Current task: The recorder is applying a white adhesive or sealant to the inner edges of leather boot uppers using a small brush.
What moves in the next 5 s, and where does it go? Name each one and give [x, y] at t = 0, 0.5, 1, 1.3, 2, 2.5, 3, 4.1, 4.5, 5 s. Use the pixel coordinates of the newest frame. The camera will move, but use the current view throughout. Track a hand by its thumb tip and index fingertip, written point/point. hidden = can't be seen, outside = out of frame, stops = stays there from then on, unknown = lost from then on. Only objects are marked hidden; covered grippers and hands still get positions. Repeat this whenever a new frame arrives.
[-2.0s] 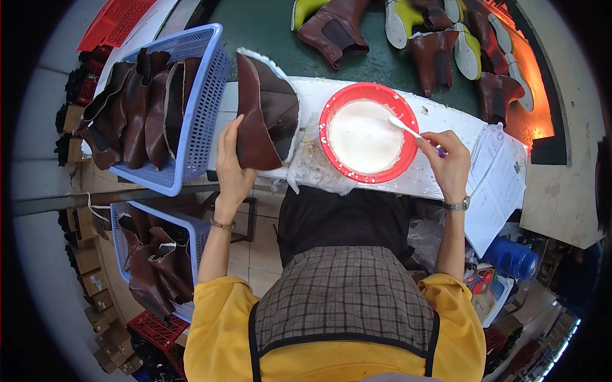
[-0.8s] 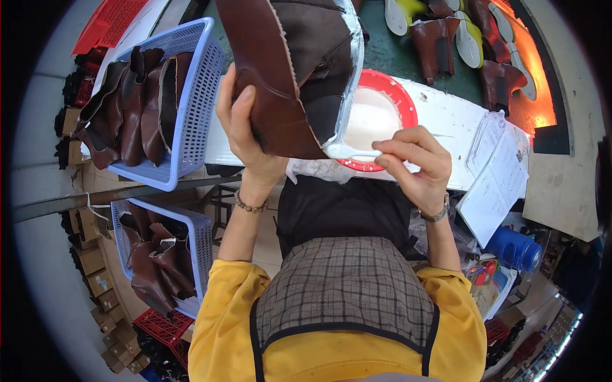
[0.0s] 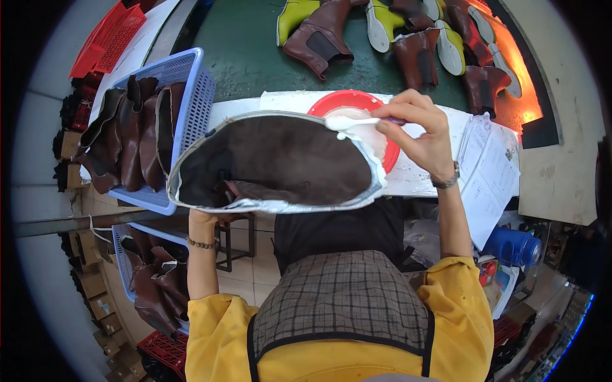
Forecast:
white and purple toothbrush: [363, 121] [350, 119] [315, 136] [379, 128] [419, 117] [415, 115] [415, 106] [415, 111] [396, 121] [394, 139]
brown leather boot upper: [277, 162] [306, 181] [349, 210] [306, 173] [247, 39] [255, 21] stops
brown leather boot upper with zipper: [155, 296] [155, 296] [155, 296] [155, 296] [155, 296] [155, 296] hidden [117, 284] [252, 154] [254, 148]
left hand: [212, 213]/[224, 188] [260, 220]/[267, 169] [287, 227]/[310, 210] [252, 216]/[272, 178] [253, 70]/[247, 51] [312, 77]/[336, 72] [302, 88]/[309, 81] [116, 302]/[100, 299] [242, 130]/[239, 121] [247, 131]/[242, 114]
right hand: [384, 126]/[385, 115] [370, 119]/[368, 108] [344, 127]/[335, 113] [390, 132]/[388, 120] [418, 128]/[416, 126] [413, 127]/[413, 122] [415, 124]/[414, 118] [415, 124]/[413, 120] [410, 128]/[408, 122] [403, 144]/[405, 138]

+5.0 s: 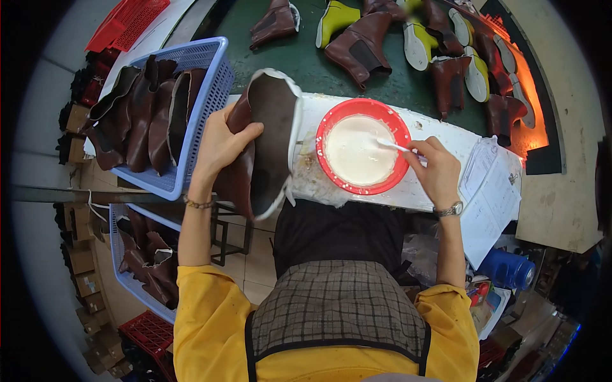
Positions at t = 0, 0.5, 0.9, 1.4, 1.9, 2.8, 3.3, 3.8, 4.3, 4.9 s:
white and purple toothbrush: [399, 148] [372, 131] [382, 141] [394, 146] [379, 137] [360, 174] [395, 123] [392, 145] [381, 141] [383, 132]
brown leather boot upper with zipper: [260, 145] [286, 168] [266, 125] [264, 126] [303, 119] [302, 99] [303, 148] [268, 146] [286, 151] [317, 178]
left hand: [255, 127]/[251, 109] [286, 144]/[289, 133] [271, 115]/[250, 87] [247, 170]/[244, 124] [273, 162]/[268, 130] [289, 125]/[268, 95] [258, 169]/[252, 148] [217, 169]/[236, 165] [222, 160]/[242, 158] [261, 181]/[269, 168]
right hand: [408, 153]/[410, 147] [382, 139]/[385, 128] [390, 149]/[391, 147] [403, 152]/[405, 149] [394, 144]/[395, 136] [375, 177]/[376, 165] [405, 132]/[406, 126] [402, 147]/[405, 147] [396, 147]/[398, 135] [400, 138]/[400, 128]

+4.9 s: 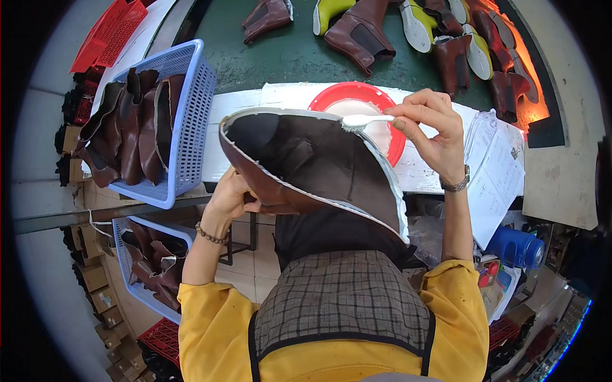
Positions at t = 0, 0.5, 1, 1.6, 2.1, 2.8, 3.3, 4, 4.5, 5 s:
white and purple toothbrush: [377, 118] [377, 117] [367, 115] [334, 112] [425, 76] [343, 149] [429, 90] [431, 97] [434, 93] [428, 89]
brown leather boot upper with zipper: [314, 170] [324, 170] [338, 182] [339, 187] [246, 100] [263, 76] [251, 37] [253, 8] [254, 31] [254, 38]
brown leather boot upper: [169, 117] [169, 117] [169, 117] [169, 117] [169, 117] [169, 117] [169, 117] [169, 117] [169, 117] [157, 106]
left hand: [257, 179]/[264, 165] [263, 195]/[274, 170] [280, 200]/[296, 173] [282, 200]/[297, 189] [245, 166]/[257, 146] [264, 101]/[230, 91] [259, 83]/[254, 75] [262, 39]/[263, 39] [256, 76]/[237, 58] [137, 117]/[134, 104]
right hand: [395, 124]/[395, 112] [400, 119]/[399, 106] [386, 116]/[382, 106] [355, 108]/[349, 96] [429, 93]/[424, 87] [360, 156]/[358, 143] [427, 98]/[422, 103] [426, 107]/[423, 108] [427, 102]/[425, 104] [424, 98]/[421, 99]

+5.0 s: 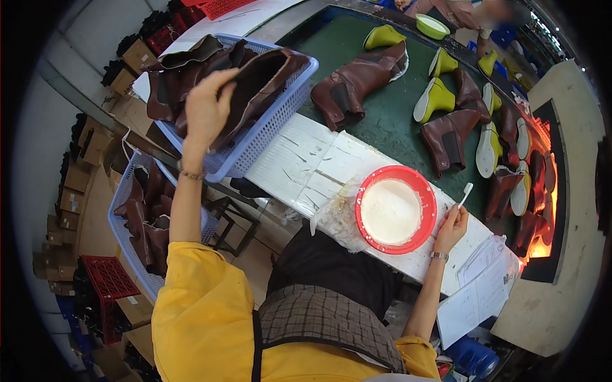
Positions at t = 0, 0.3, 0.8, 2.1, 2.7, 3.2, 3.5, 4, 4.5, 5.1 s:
white and purple toothbrush: [463, 200] [463, 199] [419, 212] [395, 209] [427, 219] [398, 214] [420, 200] [404, 215] [400, 223] [407, 205]
brown leather boot upper: [256, 91] [270, 142] [308, 186] [330, 180] [313, 166] [338, 167] [353, 194] [358, 162] [355, 146] [330, 201]
left hand: [233, 86]/[237, 75] [276, 112]/[288, 113] [341, 152]/[347, 108] [338, 164]/[339, 144] [283, 210]/[308, 163] [303, 207]/[325, 176] [313, 233]/[330, 215] [331, 204]/[340, 160] [330, 184]/[336, 141] [261, 208]/[300, 192]
right hand: [456, 205]/[453, 205] [456, 207]/[455, 205] [426, 219]/[427, 219] [404, 221]/[408, 213] [436, 227]/[439, 223] [408, 226]/[411, 218] [427, 211]/[430, 204] [410, 225]/[418, 216] [411, 234]/[411, 228] [423, 217]/[427, 207]

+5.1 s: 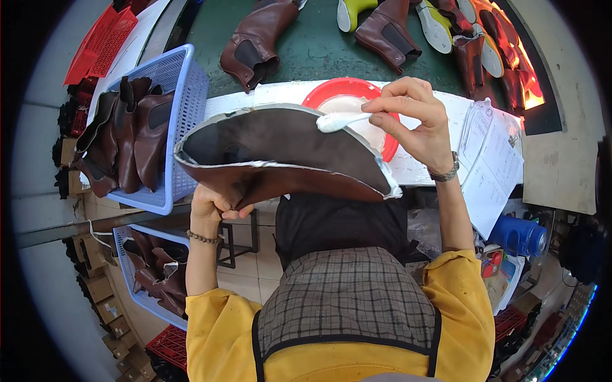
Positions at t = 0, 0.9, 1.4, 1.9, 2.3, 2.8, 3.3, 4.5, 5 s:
white and purple toothbrush: [352, 118] [382, 128] [373, 125] [358, 128] [391, 141] [326, 131] [430, 85] [427, 102] [430, 91]
brown leather boot upper with zipper: [258, 40] [258, 40] [258, 40] [258, 40] [258, 40] [258, 40] [258, 40] [258, 40] [286, 35]
brown leather boot upper: [285, 158] [298, 176] [321, 182] [332, 196] [312, 181] [351, 206] [226, 48] [229, 5] [229, 5]
left hand: [220, 207]/[248, 168] [237, 215]/[264, 198] [255, 215]/[287, 198] [261, 222]/[292, 210] [246, 219]/[274, 204] [278, 230]/[309, 221] [187, 115]/[223, 89] [289, 5]/outside [271, 41]/[231, 52]
right hand: [379, 121]/[375, 108] [390, 120]/[393, 119] [391, 125]/[389, 117] [375, 123]/[371, 112] [400, 140]/[400, 128] [355, 122]/[347, 111] [428, 89]/[423, 88] [423, 111]/[422, 106] [425, 103]/[423, 98]

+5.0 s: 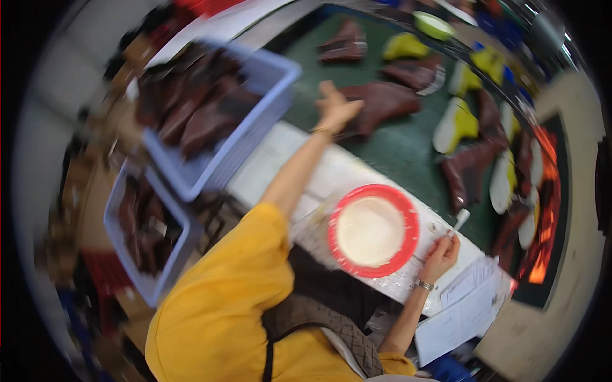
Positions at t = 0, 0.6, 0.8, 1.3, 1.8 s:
brown leather boot upper with zipper: [375, 105] [409, 131] stops
left hand: [360, 103]/[321, 87] [352, 83]/[349, 69] [365, 64]/[350, 38] [375, 58]/[373, 41] [285, 217]/[289, 200]

